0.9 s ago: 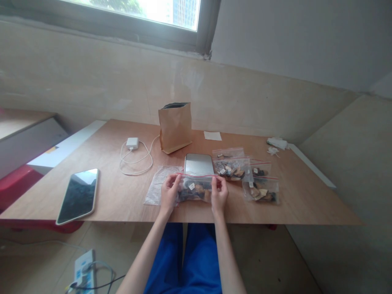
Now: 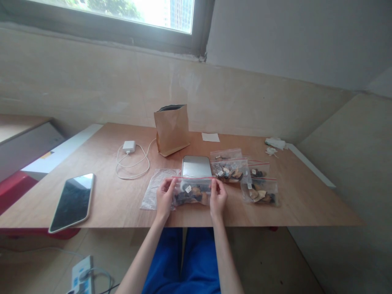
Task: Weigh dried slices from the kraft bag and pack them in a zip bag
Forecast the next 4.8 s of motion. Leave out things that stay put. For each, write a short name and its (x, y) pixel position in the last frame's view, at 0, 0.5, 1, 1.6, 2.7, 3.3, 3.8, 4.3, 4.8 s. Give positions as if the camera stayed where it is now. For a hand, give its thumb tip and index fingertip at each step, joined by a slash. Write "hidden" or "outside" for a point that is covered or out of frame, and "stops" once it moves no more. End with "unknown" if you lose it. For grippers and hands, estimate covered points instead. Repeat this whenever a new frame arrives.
left hand: (177, 179)/(178, 181) (177, 179)/(178, 182) (178, 180)/(177, 181) (180, 181)/(180, 182) stops
right hand: (214, 181)/(210, 181) (214, 181)/(210, 182) (210, 182)/(209, 181) (209, 182)/(207, 183) (208, 183)/(208, 184) (208, 184)/(206, 185) (205, 184)/(204, 182) stops

